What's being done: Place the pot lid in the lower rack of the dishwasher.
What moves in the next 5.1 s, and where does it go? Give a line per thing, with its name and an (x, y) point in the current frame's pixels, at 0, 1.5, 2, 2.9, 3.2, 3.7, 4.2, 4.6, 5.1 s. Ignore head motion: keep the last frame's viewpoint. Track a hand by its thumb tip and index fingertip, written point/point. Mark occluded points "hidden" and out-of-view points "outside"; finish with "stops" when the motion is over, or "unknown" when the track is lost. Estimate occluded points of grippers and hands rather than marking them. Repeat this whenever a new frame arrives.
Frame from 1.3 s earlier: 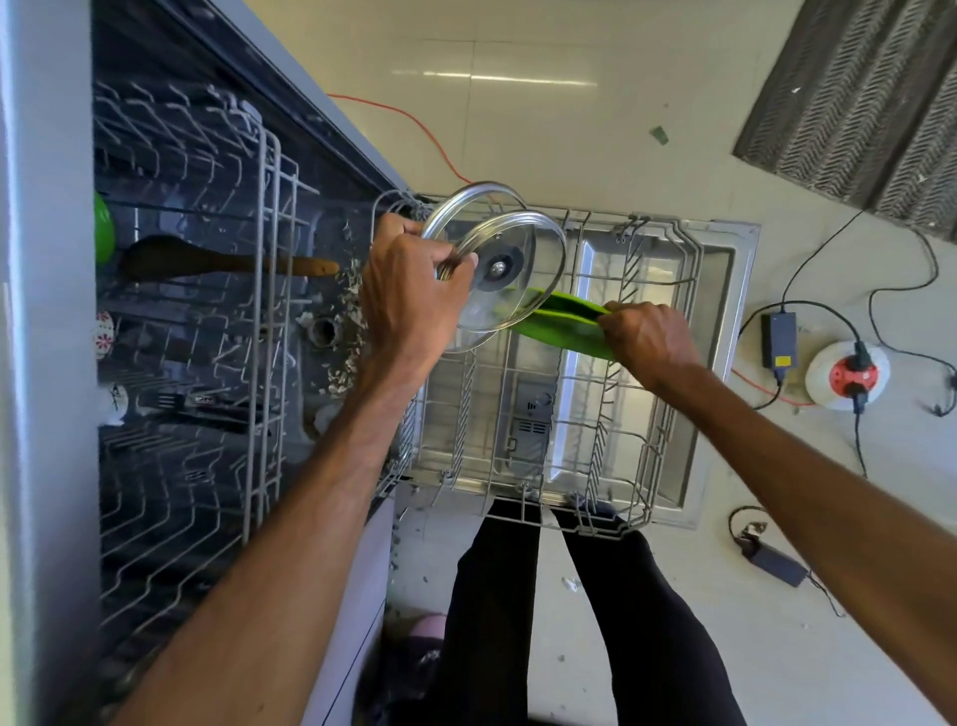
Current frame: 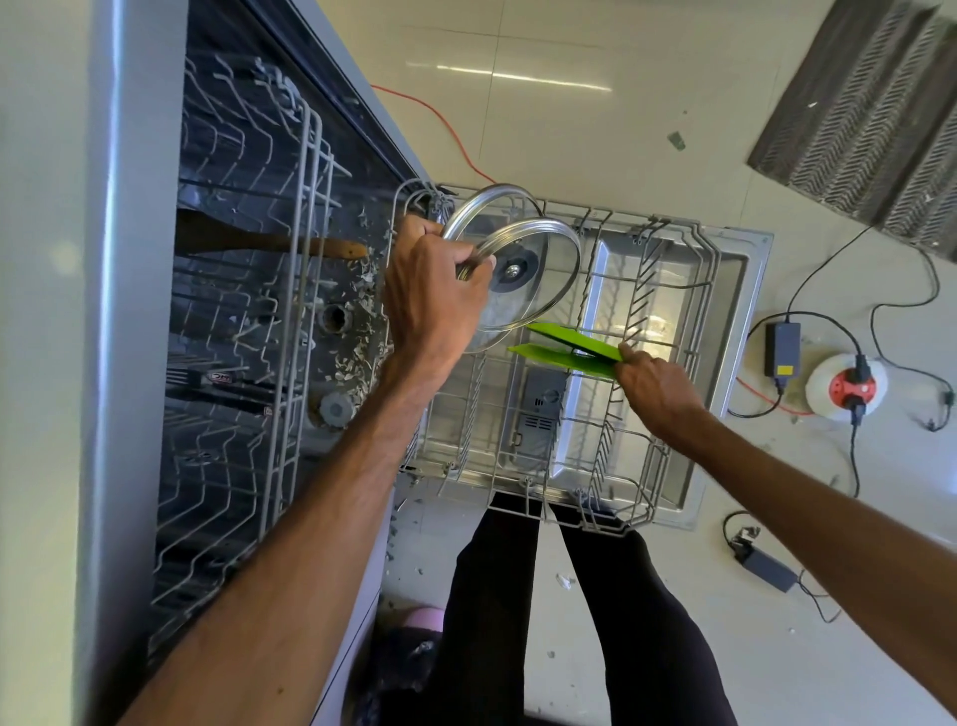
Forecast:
green plastic plate: (576, 340) (587, 344) (600, 351) (612, 335) (605, 336) (602, 346) (589, 356) (598, 356) (598, 356)
green plastic plate: (565, 361) (583, 364) (591, 382) (613, 386) (613, 386) (613, 386) (613, 386) (599, 380) (596, 374)
small glass pot lid: (516, 274) (545, 275) (549, 311) (559, 305) (541, 291) stops
glass pot lid with black knob: (486, 251) (516, 248) (522, 290) (532, 285) (513, 274) stops
left hand: (492, 255)/(475, 249) (519, 251)/(502, 239) (528, 291)/(508, 279) (534, 287)/(515, 272) (516, 274)/(493, 256) (513, 277)/(489, 261) (513, 273)/(491, 255) (516, 275)/(494, 261) (514, 278)/(495, 264)
right hand: (640, 388)/(623, 368) (659, 401)/(648, 381) (656, 409)/(647, 395) (680, 356)/(679, 366) (681, 347)/(677, 356) (672, 346)/(666, 349) (655, 364)/(648, 359) (627, 413)/(640, 393) (653, 393)/(652, 394)

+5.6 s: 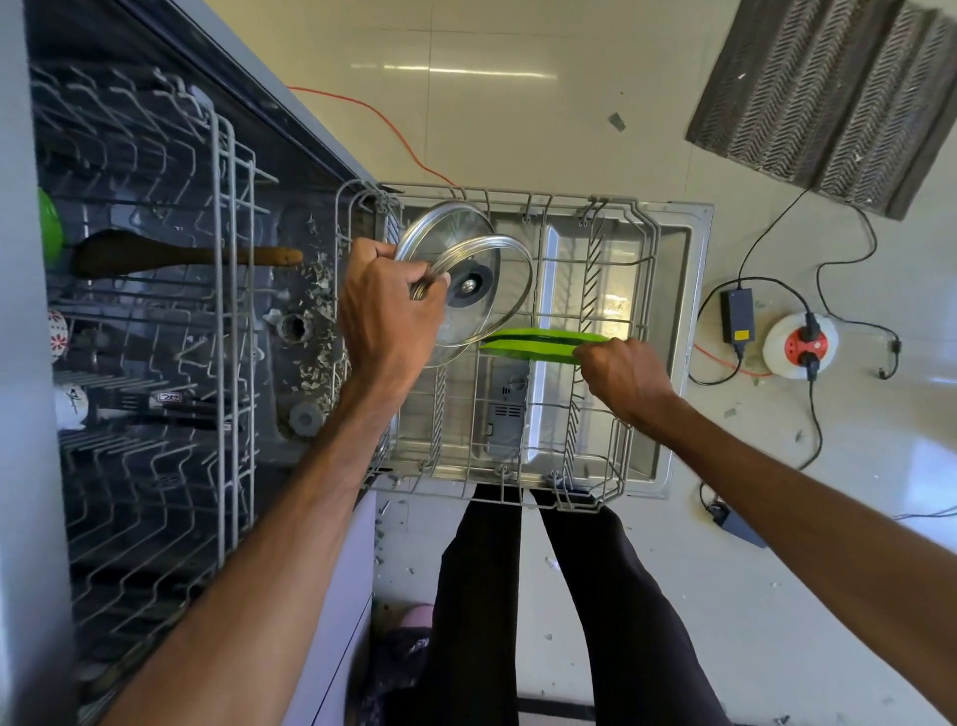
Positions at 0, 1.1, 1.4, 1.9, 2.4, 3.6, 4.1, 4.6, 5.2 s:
small glass pot lid: (471, 289) (530, 274) (583, 248) (561, 294) (562, 294) (564, 312) stops
glass pot lid with black knob: (444, 271) (505, 253) (489, 211) (468, 228) (475, 223) (540, 215) (582, 227) (564, 237) (562, 240)
left hand: (442, 274)/(424, 264) (513, 254)/(494, 232) (451, 219)/(470, 167) (430, 230)/(461, 191) (440, 221)/(471, 186) (503, 211)/(530, 215) (545, 210)/(558, 194) (529, 226)/(535, 219) (525, 225)/(530, 225)
right hand: (598, 361)/(593, 364) (555, 269)/(560, 260) (619, 243)/(629, 238) (591, 295)/(580, 268) (594, 289)/(575, 266) (567, 237)/(608, 171) (623, 219)/(609, 222) (611, 237)/(582, 219) (606, 242)/(583, 229)

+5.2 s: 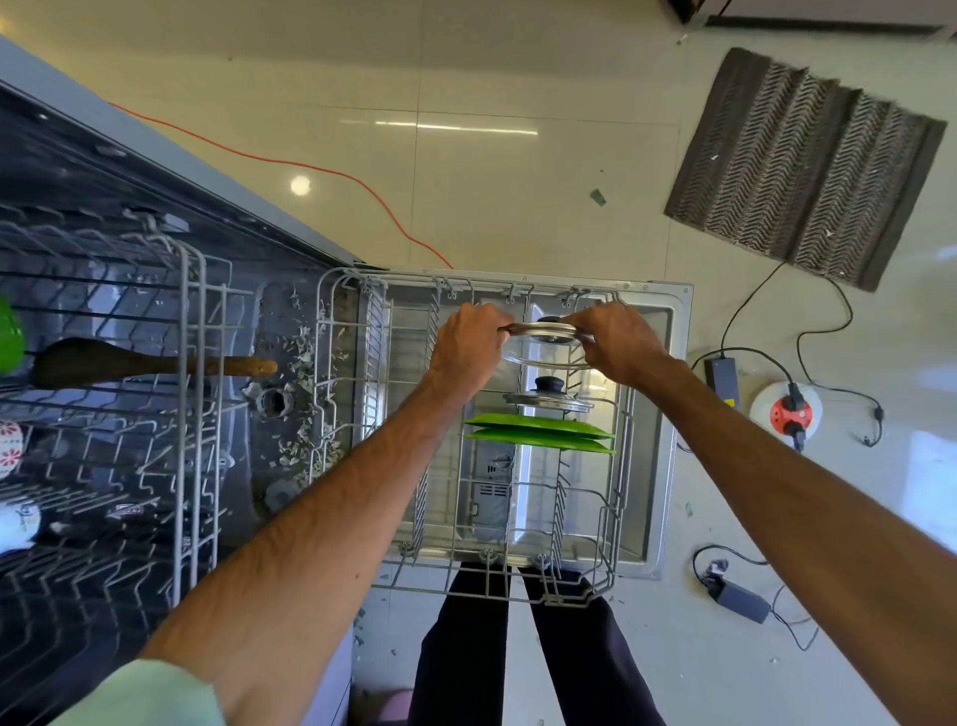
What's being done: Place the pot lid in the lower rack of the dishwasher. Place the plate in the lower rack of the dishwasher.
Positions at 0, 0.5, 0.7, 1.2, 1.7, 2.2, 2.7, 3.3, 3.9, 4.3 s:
glass pot lid with black knob: (544, 332) (547, 332) (553, 330) (557, 338) (556, 345) (552, 378) (536, 383) (559, 385) stops
left hand: (506, 326)/(511, 324) (508, 325)/(513, 321) (513, 319)/(522, 307) (522, 330)/(525, 320) (521, 337)/(522, 329) (516, 360)/(516, 362) (461, 403)/(468, 406) (463, 607)/(456, 596) unknown
right hand: (588, 341)/(565, 326) (589, 338)/(564, 325) (599, 338)/(572, 325) (602, 343)/(576, 332) (601, 352)/(573, 328) (598, 393)/(577, 367) (596, 410)/(587, 370) (555, 570)/(527, 559) unknown

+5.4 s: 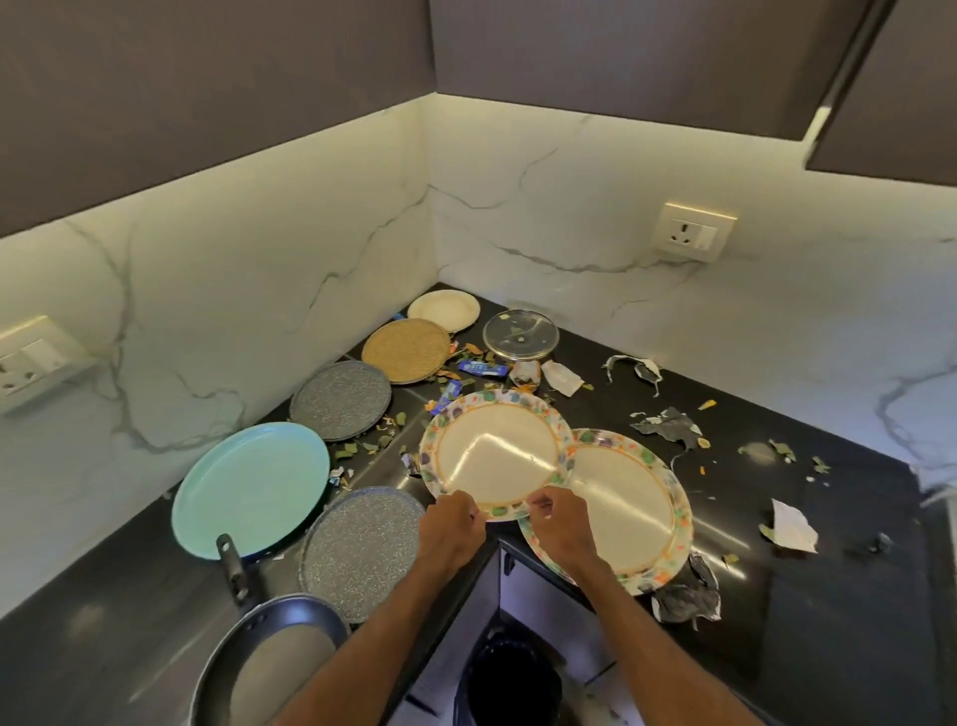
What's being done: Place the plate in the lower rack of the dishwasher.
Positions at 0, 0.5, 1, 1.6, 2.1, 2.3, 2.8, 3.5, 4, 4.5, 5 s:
steel-rimmed glass pot lid: (520, 334) (520, 334) (520, 334) (518, 349) (587, 417) (627, 457) outside outside outside outside outside
left hand: (482, 511)/(474, 516) (480, 452)/(469, 448) (497, 450)/(482, 423) (500, 442)/(484, 422) (534, 460)/(523, 444) (561, 487)/(555, 475) (879, 679)/(883, 682) outside outside outside outside
right hand: (536, 510)/(531, 516) (521, 403)/(532, 422) (513, 339)/(515, 356) (518, 370)/(519, 370) (607, 442)/(600, 442) (650, 489)/(644, 490) outside outside outside outside outside

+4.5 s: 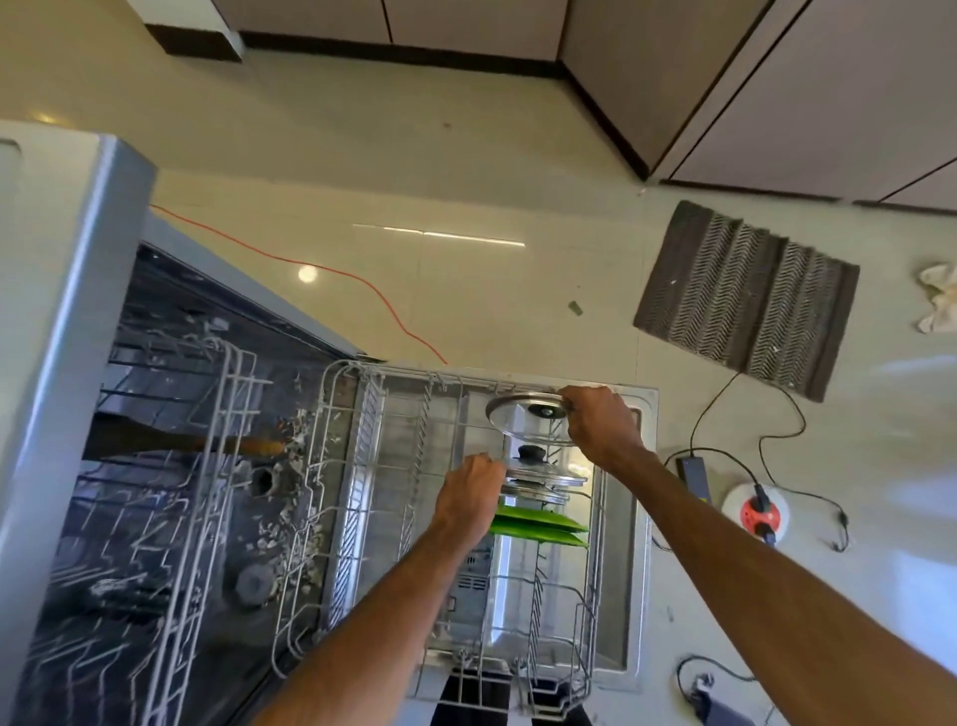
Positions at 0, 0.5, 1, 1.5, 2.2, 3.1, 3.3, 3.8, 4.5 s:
steel-rimmed glass pot lid: (535, 415) (517, 421) (516, 432) (518, 439) (535, 480) hidden hidden hidden hidden
left hand: (493, 483)/(498, 472) (496, 491)/(501, 470) (497, 495)/(505, 465) (481, 499)/(490, 458) (472, 636)/(473, 578) unknown
right hand: (576, 410)/(565, 418) (553, 414)/(542, 413) (535, 437)/(531, 425) (573, 472)/(552, 431) (548, 623)/(517, 580) unknown

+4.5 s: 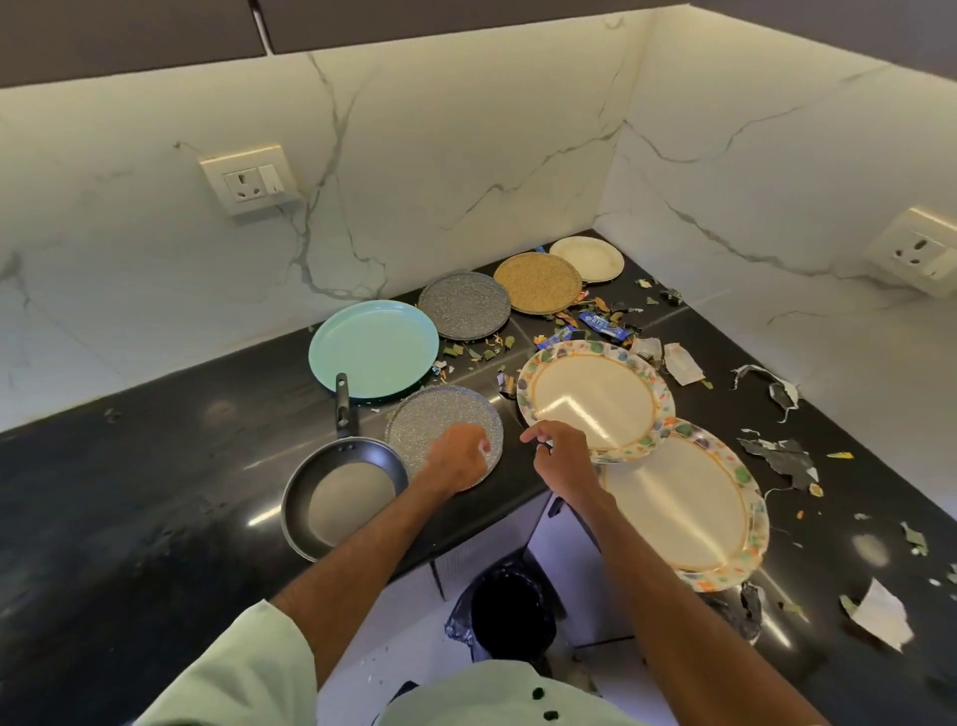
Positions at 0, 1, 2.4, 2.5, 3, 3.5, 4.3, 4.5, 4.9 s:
white plate with colorful rim: (595, 398) (595, 398) (595, 398) (595, 398) (595, 398) (593, 398) (600, 386) (609, 384) (610, 351)
white plate with colorful rim: (680, 501) (680, 501) (680, 501) (680, 501) (680, 501) (680, 501) (670, 502) (666, 503) (701, 455)
left hand: (476, 455)/(487, 447) (517, 435)/(526, 425) (490, 459)/(501, 425) (491, 455)/(496, 432) (496, 440)/(496, 429) (551, 430)/(535, 436) (568, 411)/(566, 410) (565, 410)/(565, 408) (562, 393)/(562, 388)
right hand: (549, 452)/(524, 441) (577, 417)/(582, 437) (530, 435)/(524, 436) (530, 436)/(524, 436) (558, 440)/(557, 439) (661, 475)/(660, 478) (713, 543)/(770, 562) (735, 547)/(757, 562) (796, 440)/(784, 458)

